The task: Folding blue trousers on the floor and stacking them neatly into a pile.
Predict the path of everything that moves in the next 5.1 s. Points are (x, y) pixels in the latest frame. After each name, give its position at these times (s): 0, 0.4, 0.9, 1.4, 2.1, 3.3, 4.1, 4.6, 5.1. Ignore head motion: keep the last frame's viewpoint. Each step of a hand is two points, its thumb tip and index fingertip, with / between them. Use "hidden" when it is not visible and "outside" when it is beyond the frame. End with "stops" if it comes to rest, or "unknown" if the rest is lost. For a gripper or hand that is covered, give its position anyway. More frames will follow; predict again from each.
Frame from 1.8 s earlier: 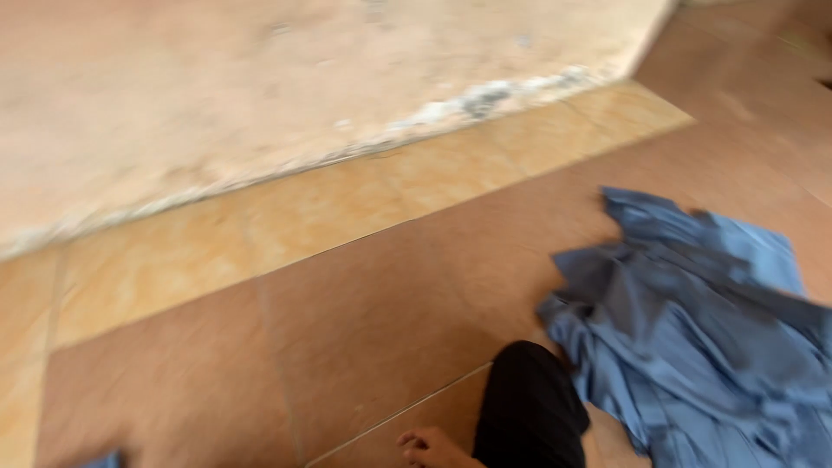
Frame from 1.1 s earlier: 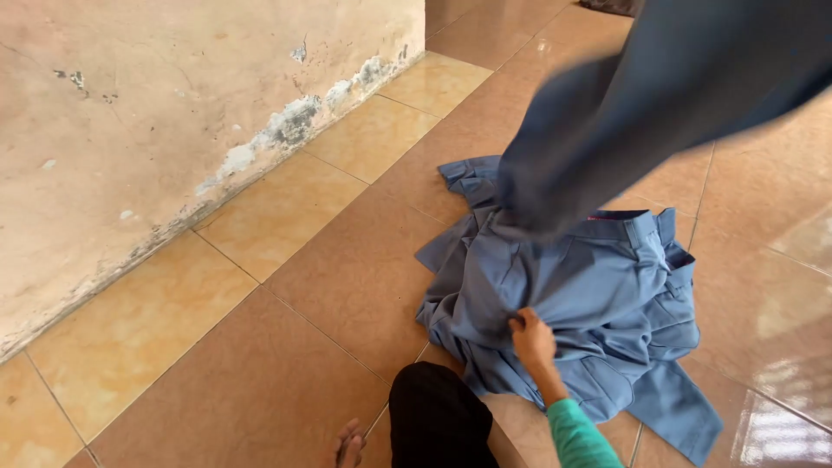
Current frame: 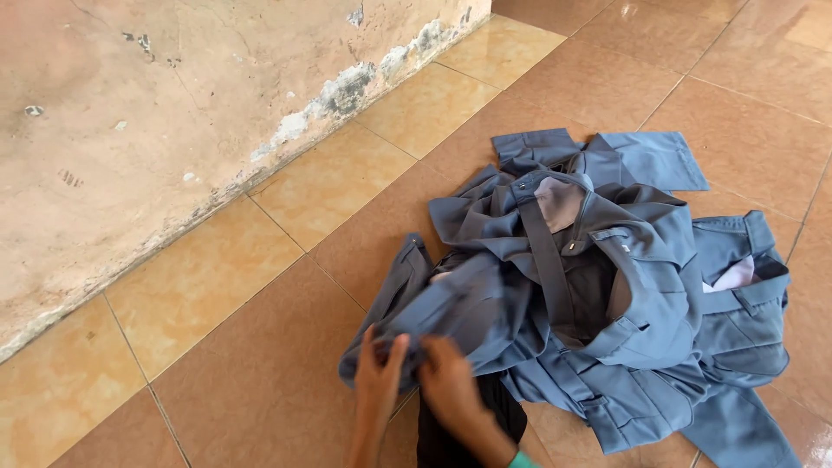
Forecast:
blue trousers: (449, 312) (387, 338) (313, 419) outside (274, 391) outside outside outside outside
left hand: (402, 345)/(385, 341) (273, 425)/(264, 413) outside outside outside outside outside unknown
right hand: (429, 365)/(425, 351) (470, 353)/(461, 313) (487, 335)/(479, 304) (468, 348)/(468, 336) (365, 343)/(356, 325) (125, 433)/(134, 415) outside (390, 396)/(373, 381) (361, 320)/(330, 307)

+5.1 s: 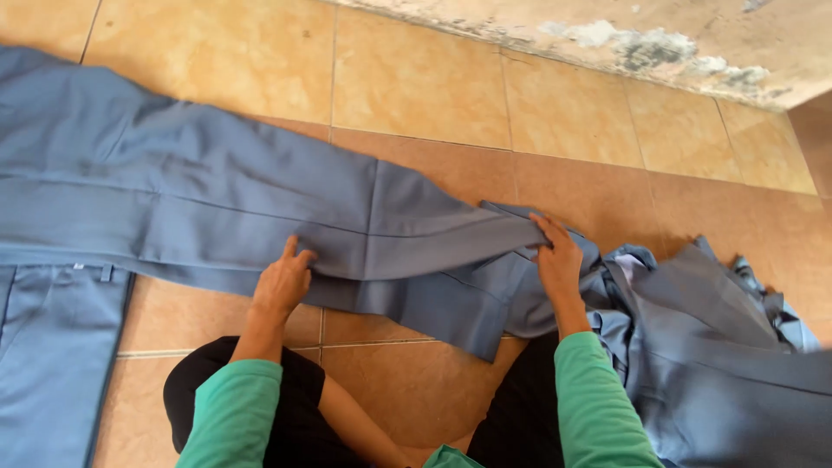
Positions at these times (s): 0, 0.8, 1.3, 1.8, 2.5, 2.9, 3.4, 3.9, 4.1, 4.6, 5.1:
blue trousers: (234, 202) (270, 225) (287, 247) (380, 260) (401, 253) (407, 255) (420, 258) (455, 286) (419, 274) (371, 261) (374, 250)
left hand: (303, 271)/(310, 257) (295, 311)/(300, 285) (274, 324)/(284, 307) (292, 333)/(314, 304) (410, 319)/(410, 308) (419, 317)/(418, 319) (418, 327)/(437, 303) (465, 368)/(474, 344) (499, 395)/(501, 371) (365, 342)/(365, 332) (294, 300)/(270, 287)
right hand: (542, 246)/(531, 214) (492, 311)/(509, 310) (492, 319)/(506, 316) (583, 296)/(604, 277) (563, 299)/(566, 296) (564, 300)/(568, 297) (597, 299)/(589, 290) (676, 304)/(671, 269) (583, 254)/(579, 221) (483, 293)/(485, 279) (496, 308)/(508, 293)

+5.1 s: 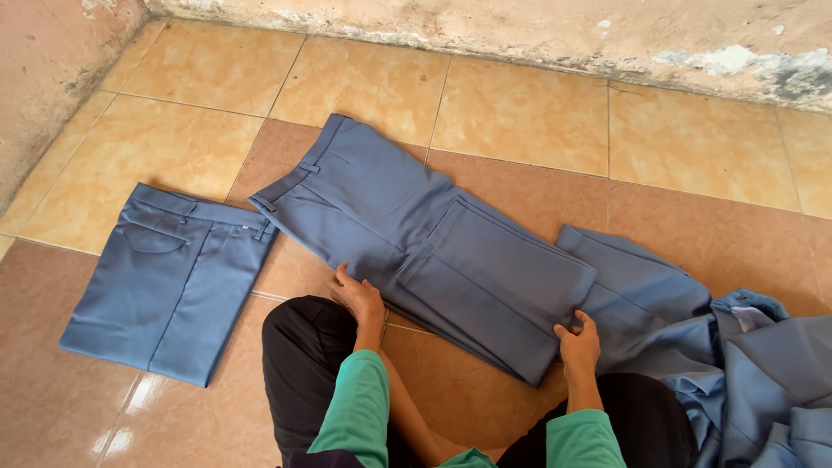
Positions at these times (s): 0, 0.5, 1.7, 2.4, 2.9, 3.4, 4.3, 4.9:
blue trousers: (435, 247) (433, 252) (487, 279) (470, 271) (468, 287) (467, 260) (483, 291) (498, 293)
left hand: (368, 280)/(351, 265) (411, 276)/(402, 281) (502, 372)/(498, 336) (398, 272)/(387, 261) (404, 291)/(400, 280) (512, 160)/(490, 145) (420, 295)/(399, 294) (409, 299)/(396, 304)
right hand: (558, 327)/(577, 316) (570, 319)/(576, 318) (597, 268)/(628, 233) (448, 355)/(464, 318) (471, 372)/(476, 322) (544, 327)/(547, 306) (548, 317)/(565, 318) (556, 333)/(560, 338)

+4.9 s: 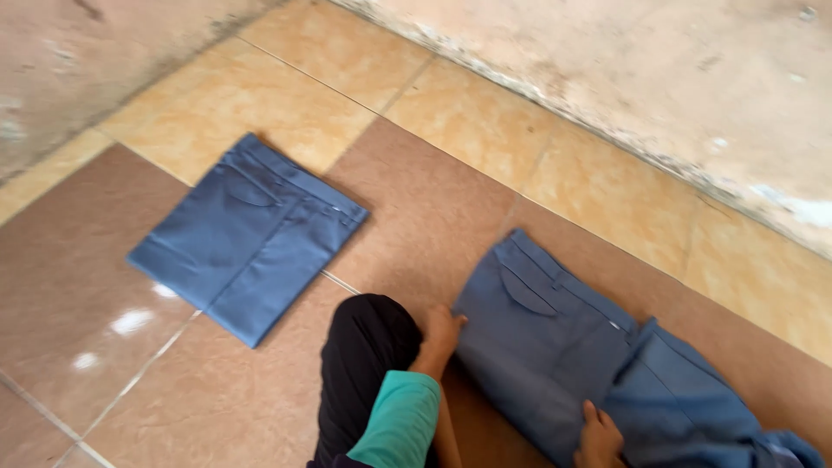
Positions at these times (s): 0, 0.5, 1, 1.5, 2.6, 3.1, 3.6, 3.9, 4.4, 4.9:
blue trousers: (546, 344) (545, 341) (346, 159) (382, 211) stops
left hand: (463, 318)/(448, 318) (477, 313)/(459, 303) (271, 101)/(245, 93) (315, 229)/(310, 211) (347, 215)/(335, 185) unknown
right hand: (590, 405)/(590, 411) (600, 380)/(599, 384) (429, 187)/(441, 188) (334, 316)/(327, 304) (512, 404)/(505, 391) outside outside outside outside (569, 402)/(582, 371)

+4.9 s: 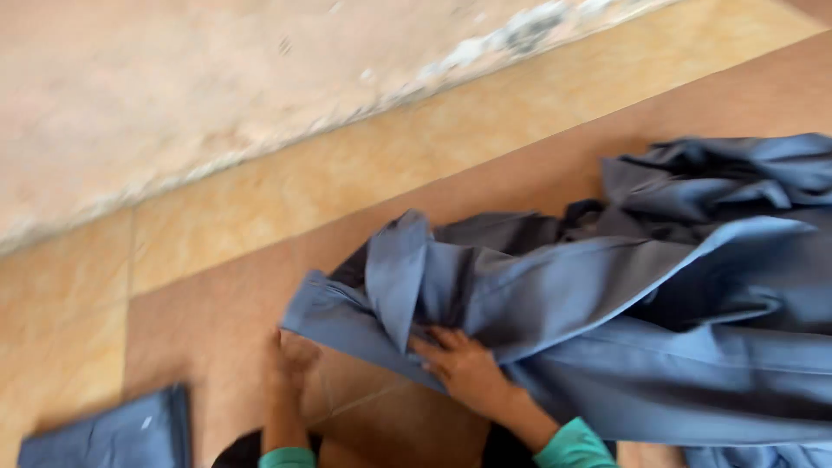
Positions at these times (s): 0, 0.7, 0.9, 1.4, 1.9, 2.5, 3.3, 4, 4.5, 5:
blue trousers: (572, 319) (439, 313) (345, 323) (298, 328) (302, 317) (282, 321) (308, 318) (375, 298) (409, 290) (398, 304)
left hand: (273, 329)/(280, 356) (203, 293)/(201, 302) (64, 340)/(88, 338) (322, 348)/(318, 320) (254, 327)/(258, 311) (418, 380)/(406, 348) (431, 383)/(434, 378) (387, 366)/(384, 353) (326, 347)/(301, 350) (298, 365)/(297, 366)
right hand: (429, 366)/(412, 340) (406, 374)/(372, 339) (352, 410)/(337, 362) (488, 274)/(479, 264) (494, 253)/(497, 254) (488, 339)/(508, 327) (544, 323)/(539, 324) (587, 229)/(593, 207) (609, 271)/(625, 248) unknown

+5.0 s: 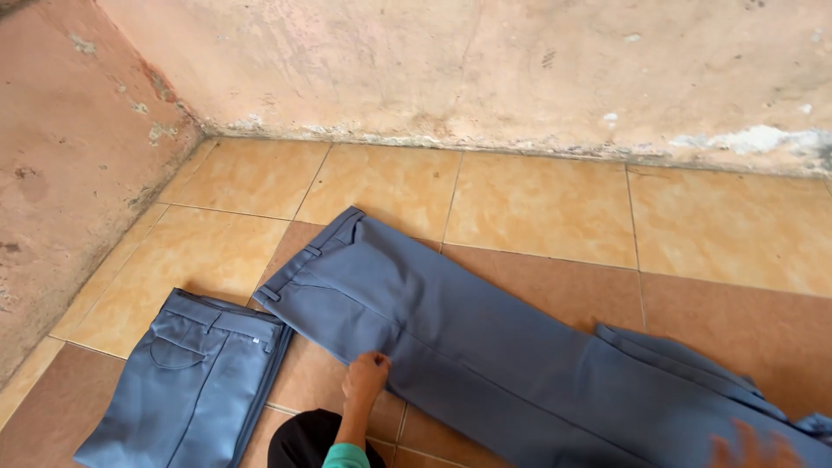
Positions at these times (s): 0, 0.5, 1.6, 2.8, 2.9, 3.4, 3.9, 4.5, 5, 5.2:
blue trousers: (501, 358) (491, 334) (495, 346) (494, 347) (487, 356) (487, 356) (487, 356) (463, 348) (491, 376) (461, 359)
left hand: (385, 363)/(384, 362) (332, 235)/(334, 238) (319, 245)/(315, 252) (316, 274)/(316, 253) (348, 289)/(352, 278) (393, 398)/(392, 393) (387, 396)/(390, 392) outside/(545, 455) outside outside

